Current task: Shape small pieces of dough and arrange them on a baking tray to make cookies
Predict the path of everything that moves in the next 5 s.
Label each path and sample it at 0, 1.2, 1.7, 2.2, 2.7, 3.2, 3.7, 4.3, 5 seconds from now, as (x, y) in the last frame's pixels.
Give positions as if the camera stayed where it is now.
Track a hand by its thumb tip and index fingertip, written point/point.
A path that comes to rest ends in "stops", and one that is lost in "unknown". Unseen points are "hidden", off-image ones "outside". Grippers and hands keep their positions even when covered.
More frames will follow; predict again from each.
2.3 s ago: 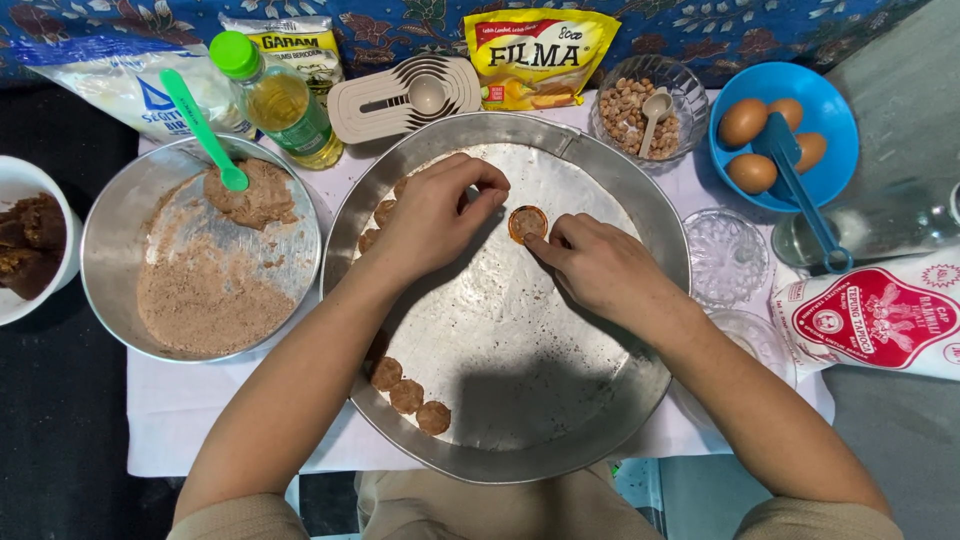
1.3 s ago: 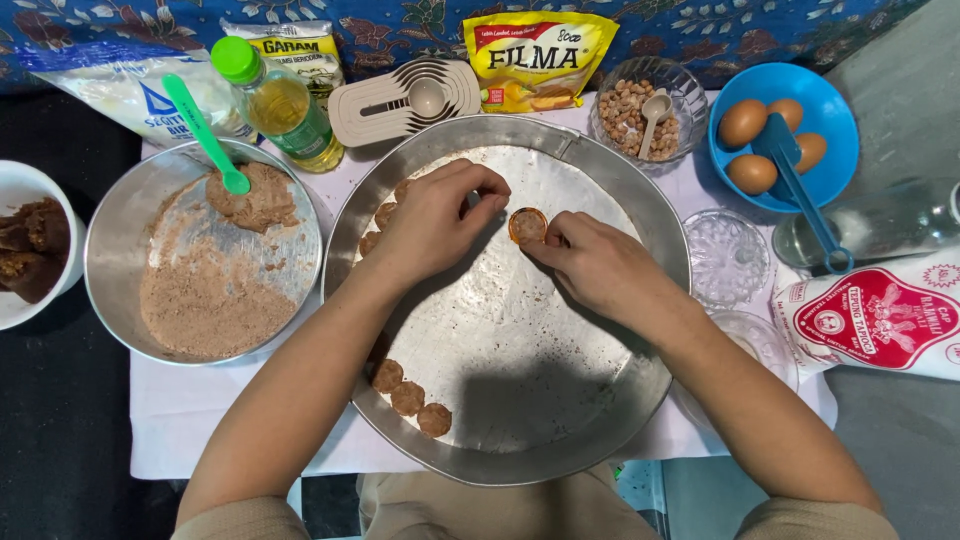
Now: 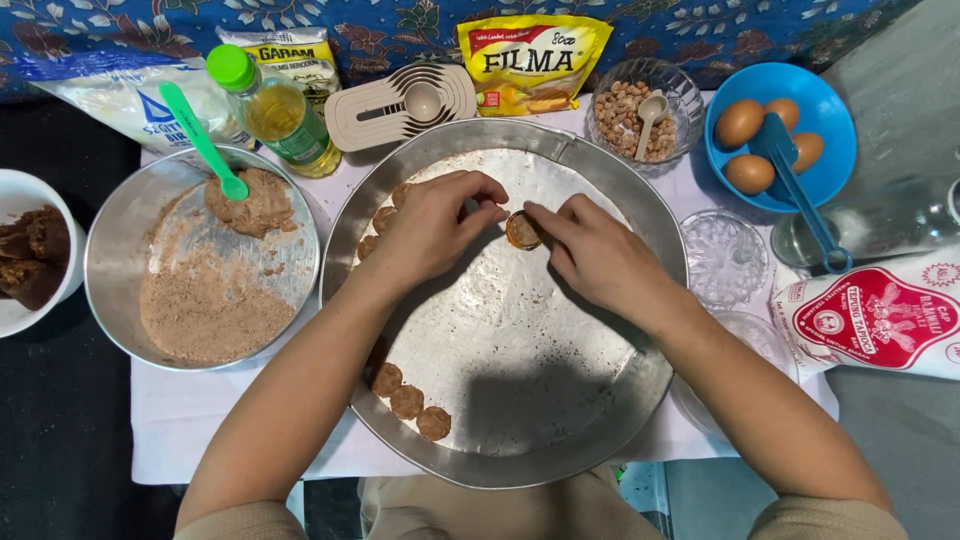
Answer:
left hand: (502, 213)/(503, 202) (516, 205)/(512, 186) (502, 200)/(503, 193) (494, 210)/(497, 205) (497, 215)/(496, 209) (498, 219)/(497, 215) (497, 222)/(496, 217) (503, 226)/(499, 220) (530, 231)/(532, 226)
right hand: (556, 248)/(530, 211) (544, 213)/(539, 205) (538, 223)/(522, 212) (545, 225)/(530, 218) (542, 228)/(529, 219) (545, 229)/(533, 222) (539, 235)/(526, 226) (549, 239)/(528, 225) (567, 206)/(542, 180)

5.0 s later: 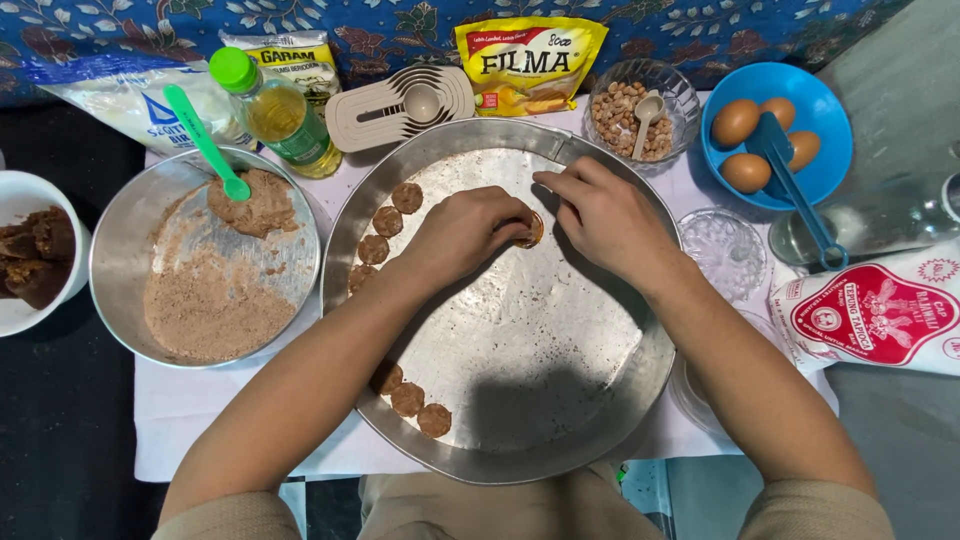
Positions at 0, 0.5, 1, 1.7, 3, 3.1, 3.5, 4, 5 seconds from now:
left hand: (528, 230)/(530, 225) (519, 222)/(527, 207) (507, 239)/(525, 202) (505, 244)/(519, 211) (505, 185)/(507, 161) (503, 184)/(506, 160) (506, 184)/(509, 166) (509, 189)/(511, 175) (517, 299)/(524, 227)
right hand: (564, 205)/(540, 180) (564, 205)/(541, 183) (558, 267)/(533, 244) (553, 265)/(529, 245) (557, 259)/(522, 217) (556, 250)/(520, 217) (543, 252)/(517, 225) (546, 262)/(516, 236) (559, 269)/(538, 220)

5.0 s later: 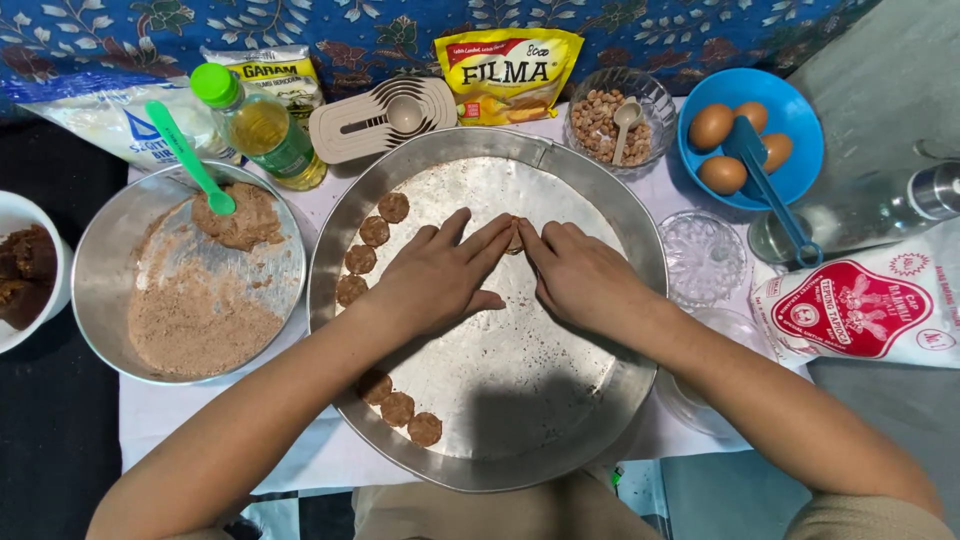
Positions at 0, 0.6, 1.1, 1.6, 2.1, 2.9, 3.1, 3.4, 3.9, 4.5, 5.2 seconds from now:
left hand: (503, 303)/(509, 232) (507, 303)/(510, 229) (508, 307)/(514, 231) (510, 285)/(512, 235) (505, 286)/(509, 237) (501, 290)/(507, 228) (504, 295)/(507, 229) (505, 299)/(508, 229) (504, 301)/(508, 230) (507, 303)/(509, 228) (470, 248)/(469, 243)
right hand: (544, 272)/(522, 225) (551, 266)/(529, 223) (547, 283)/(525, 231) (536, 264)/(513, 218) (540, 251)/(520, 212) (542, 269)/(521, 232) (542, 283)/(520, 241) (537, 276)/(522, 236) (536, 278)/(518, 249) (550, 285)/(523, 232) (540, 286)/(509, 245)

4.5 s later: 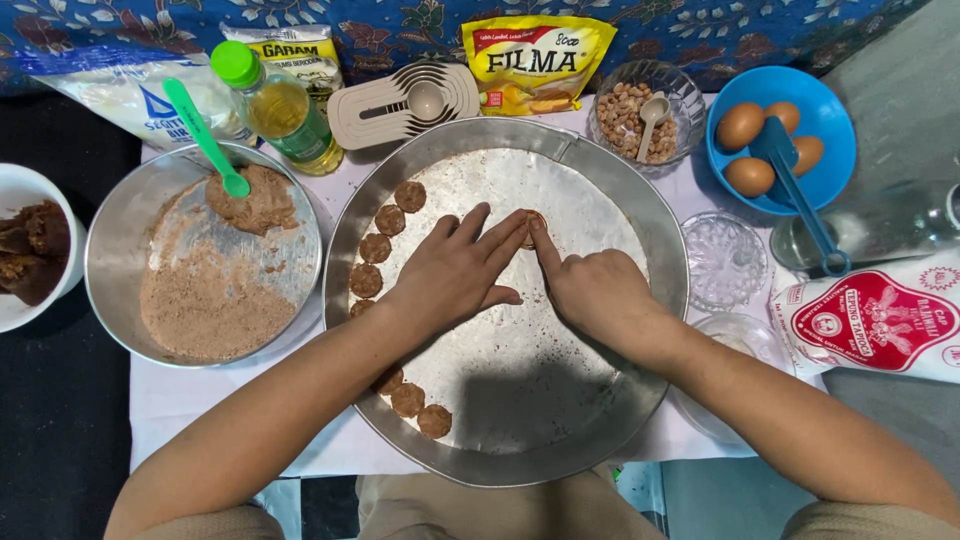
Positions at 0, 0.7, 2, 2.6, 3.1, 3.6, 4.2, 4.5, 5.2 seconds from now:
left hand: (523, 301)/(529, 224) (488, 243)/(487, 239) (507, 264)/(532, 244) (523, 289)/(531, 235) (524, 296)/(530, 238) (492, 208)/(507, 175) (502, 228)/(512, 213) (515, 274)/(524, 244) (498, 246)/(489, 247)
right hand: (567, 283)/(542, 229) (559, 286)/(528, 242) (563, 248)/(536, 216) (563, 264)/(532, 227) (564, 268)/(535, 228) (560, 264)/(531, 220) (559, 270)/(522, 222) (565, 255)/(528, 219) (553, 248)/(522, 223)

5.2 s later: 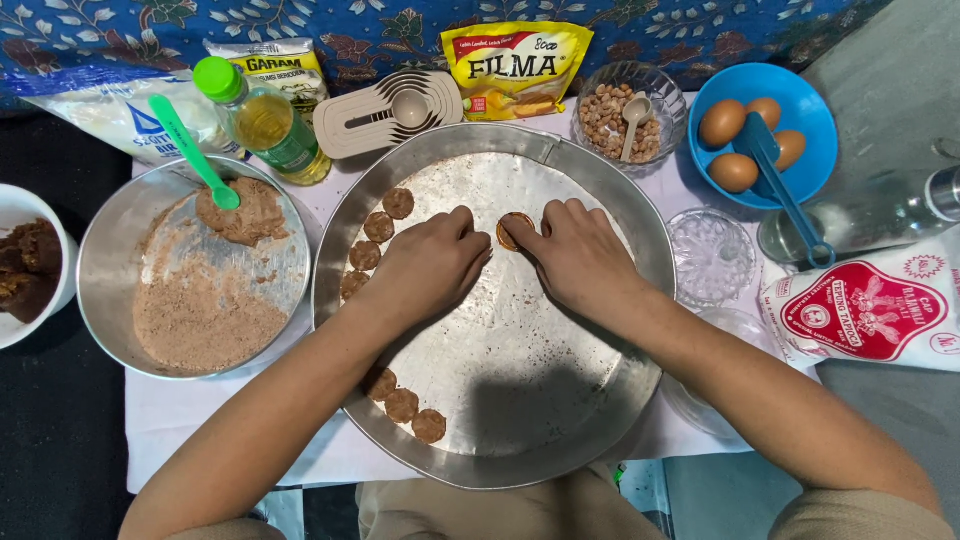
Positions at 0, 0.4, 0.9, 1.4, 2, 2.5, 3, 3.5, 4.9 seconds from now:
left hand: (485, 248)/(477, 250) (481, 237)/(477, 231) (483, 238)/(478, 230) (490, 262)/(500, 235) (504, 279)/(504, 231) (513, 307)/(520, 234) (513, 304)/(519, 238) (514, 306)/(519, 236) (502, 289)/(510, 226)
right hand: (540, 249)/(509, 225) (535, 253)/(510, 229) (535, 254)/(507, 235) (549, 257)/(526, 212) (552, 245)/(529, 211) (550, 253)/(525, 230) (543, 258)/(529, 245) (548, 260)/(528, 245) (549, 253)/(515, 224)

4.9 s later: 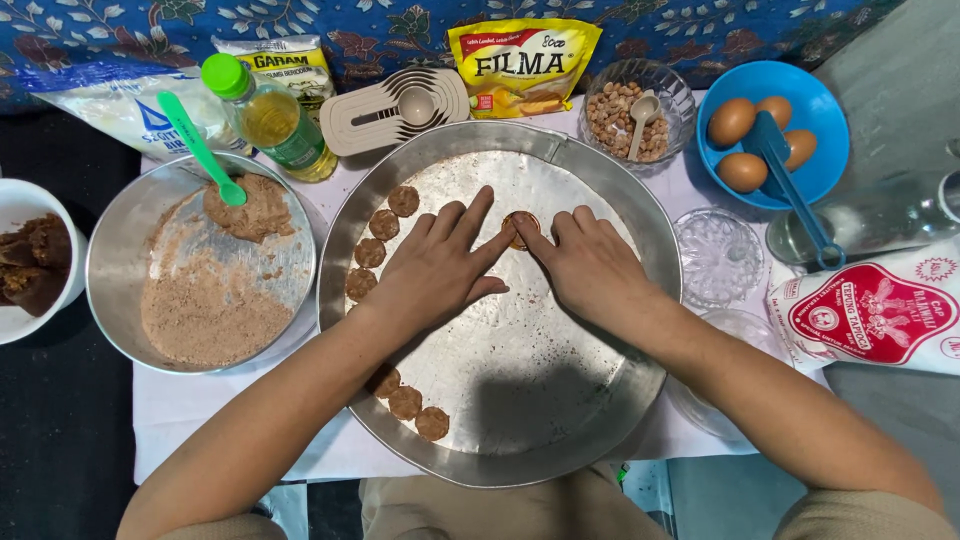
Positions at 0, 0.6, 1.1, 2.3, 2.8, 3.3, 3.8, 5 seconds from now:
left hand: (507, 288)/(515, 225) (517, 288)/(526, 226) (515, 298)/(522, 226) (528, 298)/(528, 221) (529, 300)/(532, 220) (534, 301)/(537, 217) (534, 300)/(530, 220) (535, 292)/(524, 225)
right hand: (554, 253)/(521, 223) (552, 256)/(522, 247) (562, 251)/(521, 234) (563, 249)/(528, 231) (566, 249)/(530, 225) (569, 248)/(534, 220) (560, 249)/(530, 226) (553, 256)/(524, 237)

